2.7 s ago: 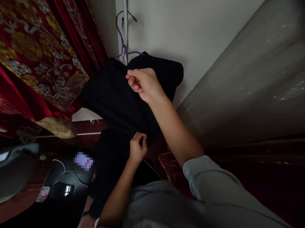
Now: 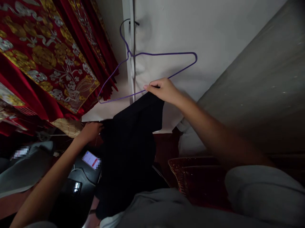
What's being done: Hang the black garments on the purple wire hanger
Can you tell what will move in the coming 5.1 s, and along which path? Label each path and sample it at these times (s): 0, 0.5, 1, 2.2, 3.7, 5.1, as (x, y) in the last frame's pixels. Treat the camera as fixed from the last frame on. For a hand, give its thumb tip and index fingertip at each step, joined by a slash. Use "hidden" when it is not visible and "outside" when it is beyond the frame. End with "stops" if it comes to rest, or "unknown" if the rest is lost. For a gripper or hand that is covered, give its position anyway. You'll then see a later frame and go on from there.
black zip-up dress: (129, 142) (128, 139) (128, 131) (125, 121) (126, 127) (134, 124)
purple wire hanger: (133, 63) (134, 64) (129, 59) (130, 56) (152, 56) (140, 54)
right hand: (143, 87)/(154, 93) (141, 95)/(146, 99) (167, 87)/(172, 65) unknown

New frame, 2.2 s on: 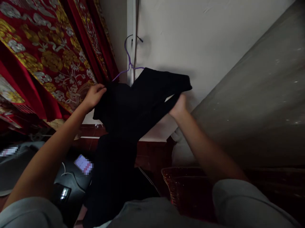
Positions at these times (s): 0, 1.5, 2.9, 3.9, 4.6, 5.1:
black zip-up dress: (122, 127) (122, 132) (130, 130) (130, 133) (128, 130) (132, 134)
purple wire hanger: (131, 68) (151, 71) (140, 68) stops

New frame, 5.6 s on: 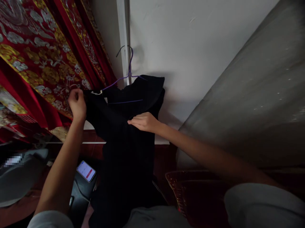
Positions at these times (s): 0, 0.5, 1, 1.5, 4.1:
black zip-up dress: (126, 146) (120, 155) (122, 159) (124, 153) (124, 150)
left hand: (80, 91)/(84, 94) (105, 113)/(106, 115) (120, 141)/(120, 141) (104, 143)/(111, 144) (89, 115)/(95, 115)
right hand: (130, 122)/(131, 127) (118, 132)/(114, 121) (128, 110)/(120, 111) (147, 100)/(154, 103) (146, 107)/(150, 110)

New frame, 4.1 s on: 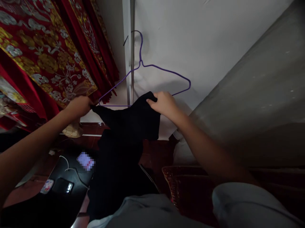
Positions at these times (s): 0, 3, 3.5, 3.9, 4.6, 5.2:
black zip-up dress: (122, 142) (122, 123) (102, 151) (114, 152) (130, 134) (131, 136)
purple wire hanger: (142, 75) (136, 57) (99, 97) (92, 102) (112, 59) (123, 72)
left hand: (88, 107)/(94, 107) (114, 72)/(120, 67) (106, 103)/(116, 102) (89, 99)/(90, 94) (125, 120)/(130, 106) (129, 133)/(130, 130)
right hand: (147, 100)/(150, 104) (188, 71)/(183, 75) (127, 187)/(116, 170) unknown

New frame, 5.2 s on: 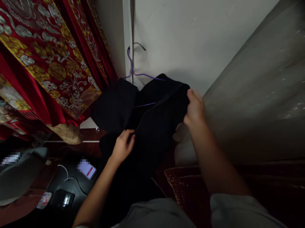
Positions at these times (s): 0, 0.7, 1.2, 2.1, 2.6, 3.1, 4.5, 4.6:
black zip-up dress: (136, 139) (135, 134) (134, 135) (131, 134) (126, 136) (130, 149) (124, 144) (123, 143)
left hand: (134, 136)/(135, 133) (136, 146)/(134, 141) (135, 147)/(132, 145) (133, 96)/(136, 93) (90, 82)/(92, 82) unknown
right hand: (188, 90)/(185, 90) (138, 142)/(137, 141) (137, 142)/(136, 144) (137, 90)/(140, 96) (132, 114)/(132, 116) (143, 128)/(144, 130) (156, 99)/(165, 104) (157, 101)/(166, 105)

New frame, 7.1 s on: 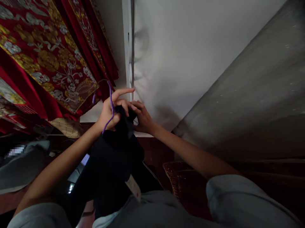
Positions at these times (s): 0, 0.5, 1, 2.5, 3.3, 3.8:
black zip-up dress: (113, 161) (128, 128) (129, 133) (126, 126) (129, 123) (132, 131)
purple wire hanger: (112, 115) (149, 59) (135, 64) stops
left hand: (134, 115)/(134, 93) (85, 107)/(95, 108) (114, 127)/(112, 121) (134, 142)/(132, 137) (146, 135)/(151, 136) (123, 69)/(124, 72)
right hand: (128, 122)/(126, 108) (160, 97)/(170, 71) (157, 101)/(161, 73) (138, 140)/(138, 146) (144, 65)/(142, 82) (136, 101)/(135, 108)

